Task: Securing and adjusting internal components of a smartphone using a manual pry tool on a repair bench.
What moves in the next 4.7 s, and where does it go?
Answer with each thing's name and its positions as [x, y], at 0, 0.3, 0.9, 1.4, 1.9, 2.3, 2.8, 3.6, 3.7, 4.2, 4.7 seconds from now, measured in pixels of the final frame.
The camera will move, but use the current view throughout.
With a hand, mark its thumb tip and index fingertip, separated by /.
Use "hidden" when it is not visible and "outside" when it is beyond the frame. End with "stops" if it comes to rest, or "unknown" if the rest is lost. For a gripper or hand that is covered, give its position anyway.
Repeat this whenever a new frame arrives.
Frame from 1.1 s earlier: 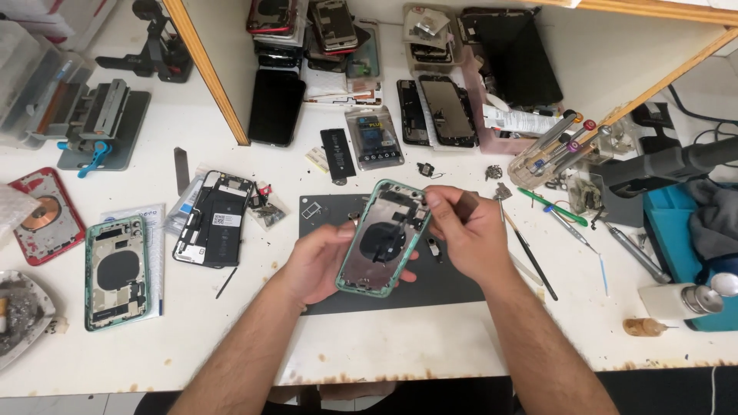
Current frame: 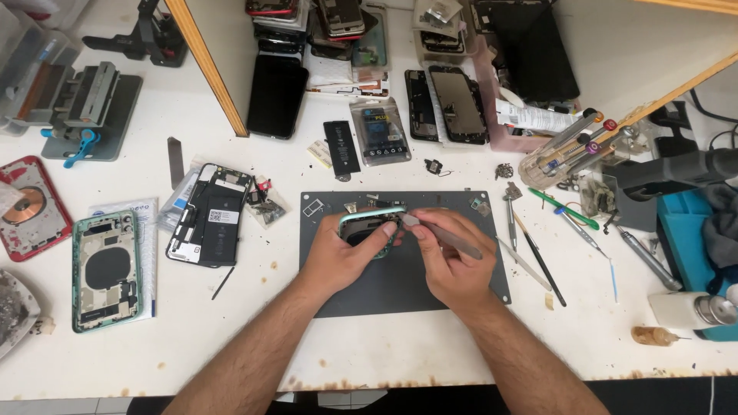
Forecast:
flat metal pry tool: [444, 235] [438, 237] [446, 244] [439, 232] [437, 228] [440, 223] [443, 216] [440, 221] [441, 218] [433, 233] [440, 216]
left hand: [397, 226]/[400, 230] [394, 231]/[397, 225] [389, 222]/[394, 222] [381, 216]/[388, 217] [382, 213]/[389, 217] [383, 221]/[388, 231] [402, 211]/[402, 228] [400, 213]/[402, 236] [397, 216]/[403, 234] [390, 212]/[396, 228] [394, 215]/[400, 235]
right hand: [419, 226]/[419, 214] [417, 228]/[415, 223] [425, 230]/[423, 223] [420, 218]/[418, 209] [418, 214]/[415, 208] [416, 215]/[412, 207] [418, 212]/[413, 204] [414, 214]/[409, 207] [416, 214]/[411, 207] [410, 217]/[407, 209] [415, 212]/[409, 206]

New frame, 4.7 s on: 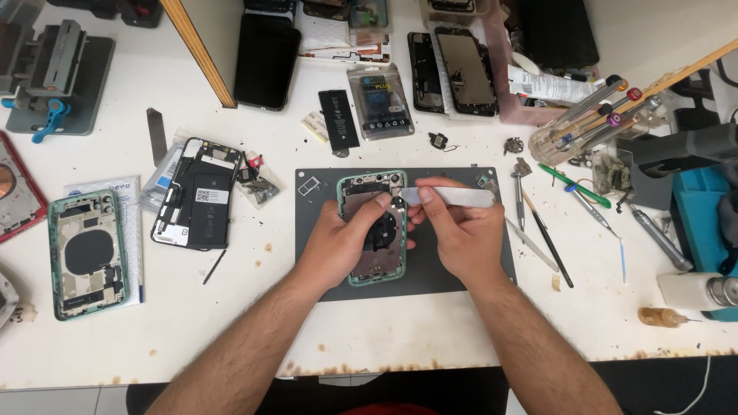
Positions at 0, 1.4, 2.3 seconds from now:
left hand: [400, 197]/[405, 218] [408, 208]/[406, 216] [358, 195]/[409, 191]

